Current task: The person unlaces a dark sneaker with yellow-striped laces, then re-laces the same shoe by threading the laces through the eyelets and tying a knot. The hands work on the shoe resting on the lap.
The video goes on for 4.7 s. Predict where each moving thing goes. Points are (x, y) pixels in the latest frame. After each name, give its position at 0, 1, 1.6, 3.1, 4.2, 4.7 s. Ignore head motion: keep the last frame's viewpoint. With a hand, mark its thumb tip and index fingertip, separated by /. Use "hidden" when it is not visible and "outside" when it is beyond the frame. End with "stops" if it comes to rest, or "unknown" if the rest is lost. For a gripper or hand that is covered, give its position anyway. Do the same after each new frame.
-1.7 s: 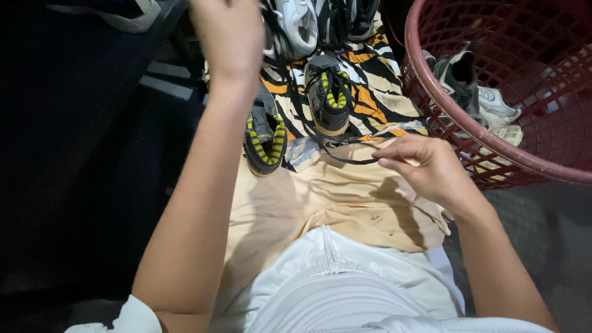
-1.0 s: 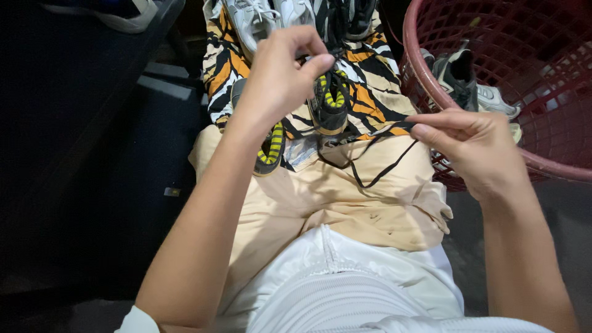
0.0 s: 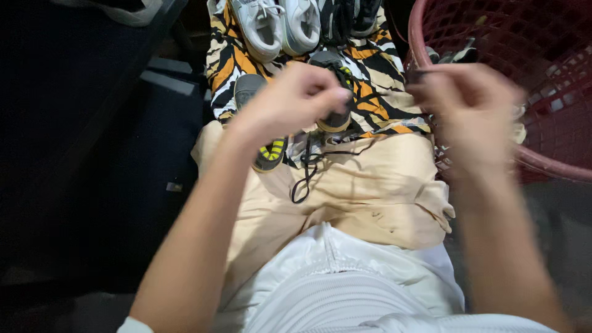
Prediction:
dark gray sneaker with yellow-striped lining: (262, 134) (262, 134) (262, 134) (257, 120) (258, 125) (260, 127)
black shoelace: (309, 171) (327, 158) (319, 161) (304, 168) (302, 171) (302, 173)
left hand: (341, 98)/(335, 113) (253, 76)/(255, 82) (309, 110)/(307, 87) (253, 96)/(255, 93) (263, 100)/(260, 97) (263, 100)/(262, 101)
right hand: (431, 83)/(431, 76) (475, 95)/(468, 93) (336, 95)/(332, 94) (292, 74)/(281, 68) (272, 81)/(272, 77) (274, 81)/(274, 78)

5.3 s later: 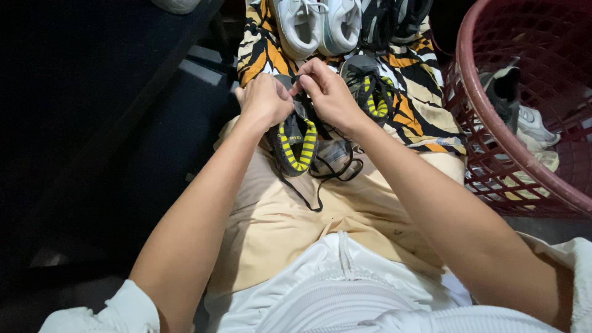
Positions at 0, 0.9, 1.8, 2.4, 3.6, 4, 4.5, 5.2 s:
left hand: (287, 105)/(287, 104) (275, 98)/(270, 98) (283, 119)/(271, 116) (287, 103)/(282, 95) (269, 86)/(266, 90) (293, 78)/(281, 76) (284, 102)/(282, 99) (279, 101)/(281, 96)
right hand: (300, 78)/(299, 79) (289, 84)/(289, 84) (297, 104)/(295, 98) (297, 88)/(299, 84) (303, 82)/(305, 80) (301, 87)/(303, 83) (308, 101)/(307, 95) (305, 103)/(302, 97)

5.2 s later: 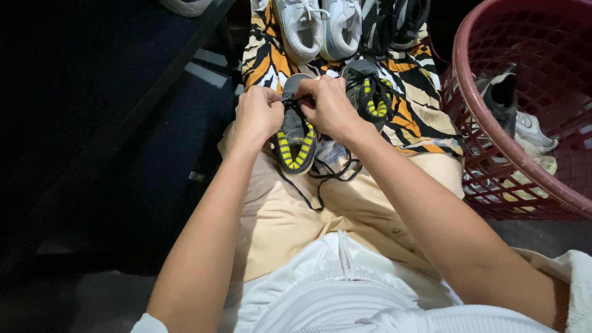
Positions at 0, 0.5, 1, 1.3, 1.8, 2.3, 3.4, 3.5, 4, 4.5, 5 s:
dark gray sneaker with yellow-striped lining: (295, 125) (295, 125) (295, 124) (295, 125) (296, 126) (297, 123) (295, 133) (295, 133) (297, 129) (299, 139) (305, 123)
left hand: (277, 103)/(279, 97) (276, 102)/(278, 98) (278, 104)/(279, 99) (279, 103)/(280, 98) (285, 101)/(283, 100) (283, 94)/(277, 93) (258, 89)/(260, 90) (252, 88)/(255, 89) (265, 70)/(266, 74) (250, 71)/(251, 71) (287, 98)/(280, 102)
right hand: (303, 105)/(300, 99) (301, 104)/(300, 97) (294, 106)/(294, 98) (292, 105)/(294, 99) (294, 105)/(298, 99) (295, 98)/(296, 94) (296, 84)/(299, 82) (293, 83)/(297, 82) (292, 75)/(291, 73) (304, 94)/(302, 90) (343, 84)/(343, 83)

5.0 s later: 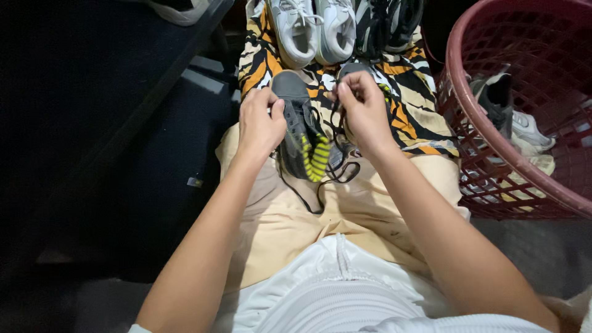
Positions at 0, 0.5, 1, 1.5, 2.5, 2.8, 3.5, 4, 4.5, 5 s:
dark gray sneaker with yellow-striped lining: (300, 127) (298, 126) (296, 126) (297, 117) (292, 117) (303, 120) (300, 125) (303, 123) (304, 124) (291, 121)
black shoelace: (329, 179) (334, 176) (323, 180) (320, 185) (319, 201) (322, 202) (318, 206) (320, 201) (320, 200) (319, 187)
left hand: (281, 102)/(274, 106) (279, 106)/(272, 106) (278, 99)/(272, 102) (278, 98)/(271, 101) (257, 76)/(257, 83) (277, 98)/(269, 97) (243, 63)/(235, 86) (271, 86)/(276, 98) (292, 106)/(277, 102) (264, 98)/(265, 107)
right hand: (337, 87)/(337, 87) (375, 99)/(378, 89) (315, 120)/(316, 118) (294, 135)/(289, 129) (296, 129)/(296, 122) (307, 123)/(307, 119) (308, 121)/(307, 118) (313, 119)/(312, 116) (323, 110)/(319, 109) (338, 95)/(335, 96)

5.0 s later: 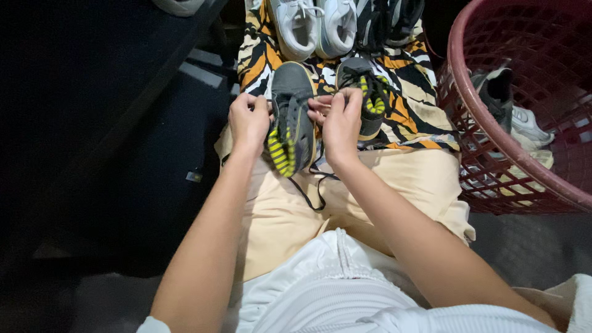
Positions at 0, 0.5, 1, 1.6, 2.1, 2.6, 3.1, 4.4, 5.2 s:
dark gray sneaker with yellow-striped lining: (291, 118) (290, 110) (294, 116) (296, 128) (297, 125) (293, 130) (295, 127) (300, 126) (301, 130)
black shoelace: (319, 185) (311, 182) (315, 185) (318, 189) (317, 191) (313, 195) (312, 194) (310, 195) (337, 142)
left hand: (264, 96)/(266, 105) (251, 86)/(259, 92) (247, 80)/(256, 82) (283, 113)/(274, 113) (274, 105)/(271, 108) (270, 109)/(271, 120) (273, 113)/(267, 126) (283, 8)/(281, 42) (303, 80)/(292, 66)
right hand: (339, 92)/(335, 94) (325, 94)/(323, 97) (327, 93)/(325, 96) (320, 105)/(321, 107) (319, 109)/(320, 111) (310, 105)/(314, 105) (311, 108)/(315, 109) (353, 32)/(340, 40) (361, 73)/(361, 82)

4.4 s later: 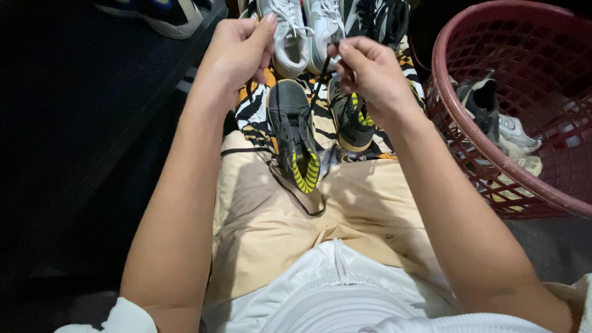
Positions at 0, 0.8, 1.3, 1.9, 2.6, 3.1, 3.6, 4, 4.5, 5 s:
dark gray sneaker with yellow-striped lining: (293, 134) (294, 138) (297, 141) (296, 142) (296, 144) (295, 143) (285, 130) (287, 114) (282, 154) (282, 154)
black shoelace: (305, 202) (331, 149) (326, 143) (327, 169) (323, 132) (322, 155) (323, 170) (324, 180) (313, 184) (357, 145)
left hand: (275, 23)/(273, 54) (295, 90)/(286, 77) (287, 159)/(280, 145) (298, 135)/(289, 123) (277, 108)/(263, 99) (287, 105)/(269, 109) (276, 103)/(265, 110) (297, 155)/(294, 165) (305, 92)/(310, 51) (330, 92)/(337, 71)
right hand: (342, 44)/(330, 51) (351, 83)/(352, 90) (334, 139)/(334, 156) (314, 136)/(307, 145) (324, 111)/(320, 108) (307, 165)/(323, 164) (304, 128)/(318, 130) (296, 128)/(309, 134) (309, 79)/(299, 73) (356, 72)/(345, 76)

